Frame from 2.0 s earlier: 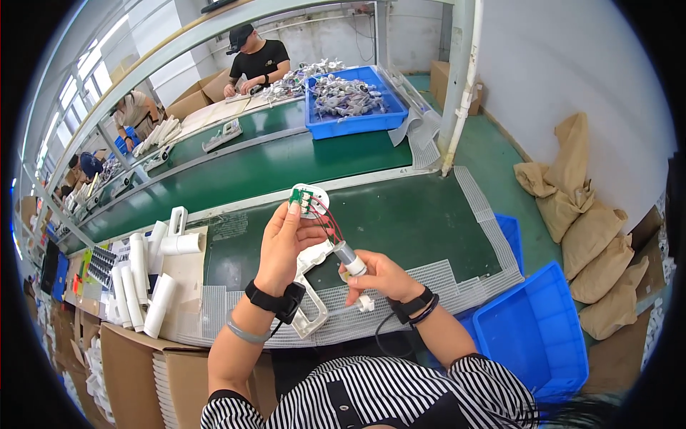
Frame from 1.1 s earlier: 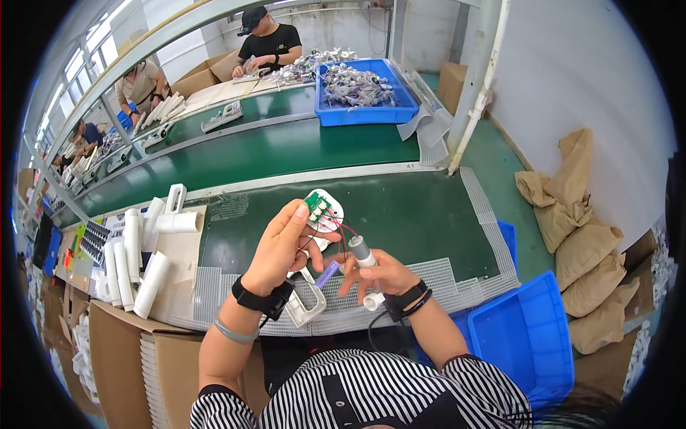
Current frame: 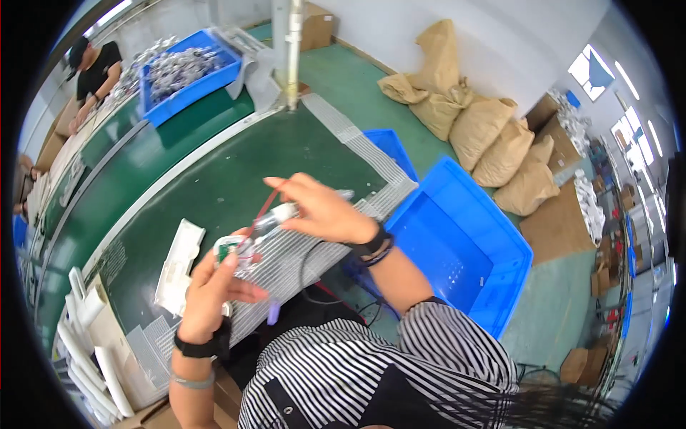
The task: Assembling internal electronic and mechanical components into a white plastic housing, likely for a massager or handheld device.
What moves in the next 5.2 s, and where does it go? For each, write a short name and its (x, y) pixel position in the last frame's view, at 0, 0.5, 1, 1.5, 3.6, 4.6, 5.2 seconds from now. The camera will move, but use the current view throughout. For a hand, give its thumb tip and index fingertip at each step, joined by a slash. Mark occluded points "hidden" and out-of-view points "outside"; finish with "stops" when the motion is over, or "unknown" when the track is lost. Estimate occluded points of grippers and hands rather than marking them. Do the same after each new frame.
wired motor, circuit board and battery assembly: (264, 225) (186, 256) (183, 283) (190, 291) (192, 292) (190, 290) (183, 298)
left hand: (230, 251)/(242, 234) (172, 298)/(175, 284) (160, 311)/(161, 300) (167, 312)/(155, 308) (180, 308)/(158, 300) (212, 328)/(203, 333) (200, 329)/(188, 325)
right hand: (288, 228)/(269, 179) (197, 245)/(183, 235) (192, 281)/(178, 270) (203, 287)/(189, 279) (201, 290)/(189, 281) (203, 285)/(191, 276) (197, 294)/(184, 295)

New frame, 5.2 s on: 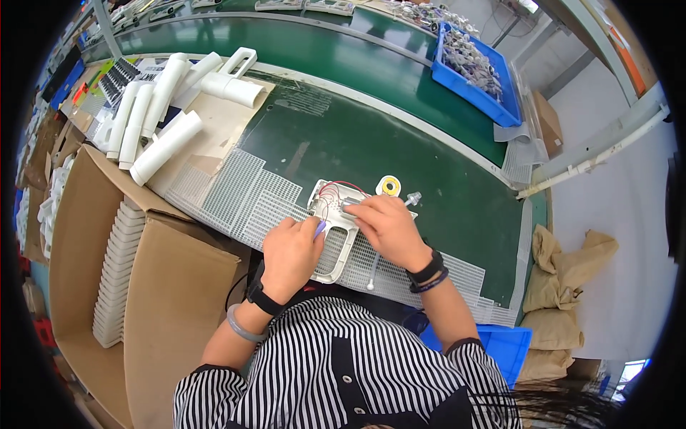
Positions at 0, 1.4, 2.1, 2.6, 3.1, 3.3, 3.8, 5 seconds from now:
wired motor, circuit board and battery assembly: (341, 204) (342, 208) (363, 209) (365, 210) (363, 209) (358, 208) (357, 208) (371, 208)
left hand: (321, 237)/(317, 222) (307, 252)/(314, 222) (351, 185)/(359, 170) (396, 181)/(392, 166) (380, 263)/(386, 255) (372, 277)/(382, 267) (364, 253)/(380, 252) (388, 173)/(388, 166)
right hand: (361, 219)/(353, 207) (331, 218)/(326, 216) (426, 234)/(428, 220) (410, 226)/(423, 201) (387, 267)/(381, 244) (379, 281)/(371, 264) (349, 311)/(352, 272) (406, 242)/(417, 214)

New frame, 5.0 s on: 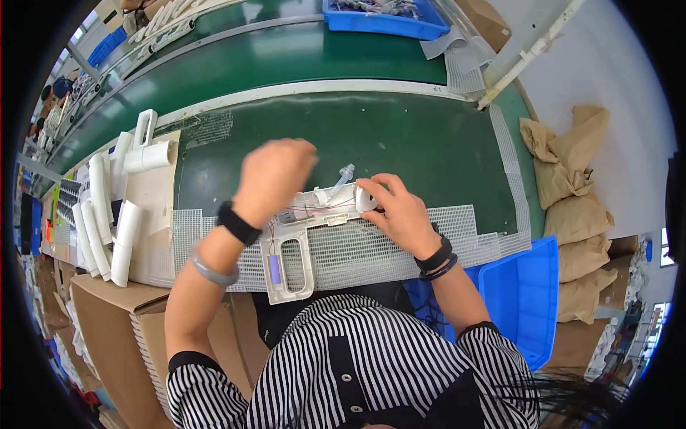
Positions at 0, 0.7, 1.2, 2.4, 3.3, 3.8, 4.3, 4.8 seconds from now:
wired motor, circuit board and battery assembly: (313, 201) (323, 206) (314, 208) (299, 210) stops
left hand: (308, 161)/(306, 152) (345, 190)/(354, 175) (342, 196)/(353, 183) (347, 192)/(344, 185) (350, 195)/(348, 190) (353, 201)/(351, 194) (354, 203)/(353, 197) (357, 205)/(354, 200)
right hand: (365, 218)/(362, 185) (359, 205)/(370, 180) (366, 207)/(372, 171) (367, 205)/(361, 177) (365, 209)/(361, 181) (368, 213)/(368, 189) (370, 217)/(370, 189) (368, 221)/(371, 193)

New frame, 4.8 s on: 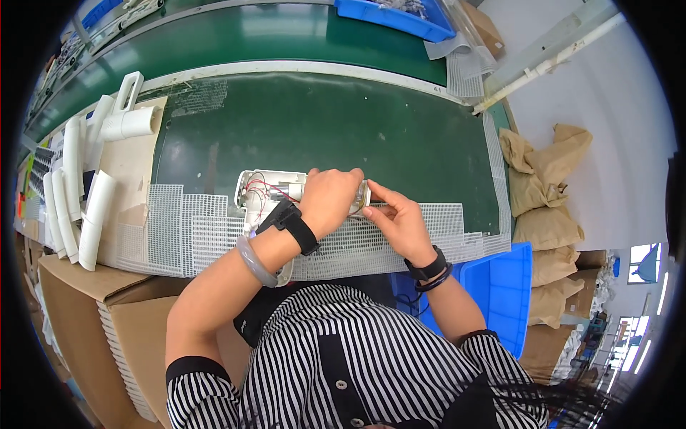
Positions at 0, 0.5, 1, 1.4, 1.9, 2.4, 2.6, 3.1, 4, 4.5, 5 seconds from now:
left hand: (353, 194)/(350, 189) (351, 188)/(347, 184) (351, 189)/(347, 186) (351, 190)/(348, 189) (344, 192)/(343, 187) (271, 216)/(281, 190) (270, 218)/(273, 197) (278, 235)/(274, 207) (268, 222)/(270, 212) (267, 226)/(271, 211) (312, 212)/(327, 199)
right hand: (364, 211)/(368, 184) (365, 204)/(365, 175) (365, 202)/(364, 177) (364, 204)/(364, 176) (361, 211)/(363, 179) (346, 219)/(345, 206) (344, 215)/(347, 206) (343, 205)/(349, 200) (342, 204)/(342, 201) (346, 215)/(339, 205) (341, 224)/(338, 209)

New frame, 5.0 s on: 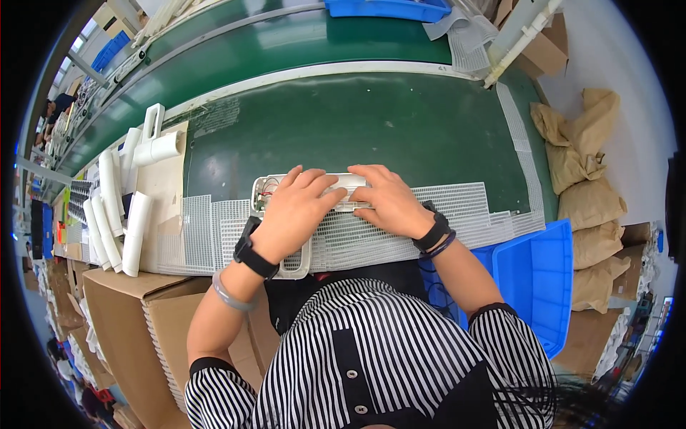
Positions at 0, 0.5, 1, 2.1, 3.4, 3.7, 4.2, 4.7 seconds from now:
white plastic gun-shaped housing half: (305, 209) (305, 209) (305, 209) (305, 209) (310, 209) (300, 212) (314, 191) (252, 53)
wired motor, circuit board and battery assembly: (311, 191) (331, 197) (326, 194) (305, 191) (307, 190) (302, 194) (312, 175) (260, 50)
left hand: (324, 204)/(337, 190) (344, 213)/(344, 201) (346, 212)/(346, 201) (281, 206)/(269, 176) (296, 208)/(280, 181) (259, 209)/(256, 188) (249, 290)/(238, 274) (223, 240)/(207, 232)
right hand: (358, 214)/(354, 200) (355, 213)/(351, 199) (355, 213)/(352, 200) (355, 214)/(351, 199) (362, 214)/(356, 196) (357, 171)/(350, 160) (349, 166)/(345, 162) (283, 53)/(285, 58)

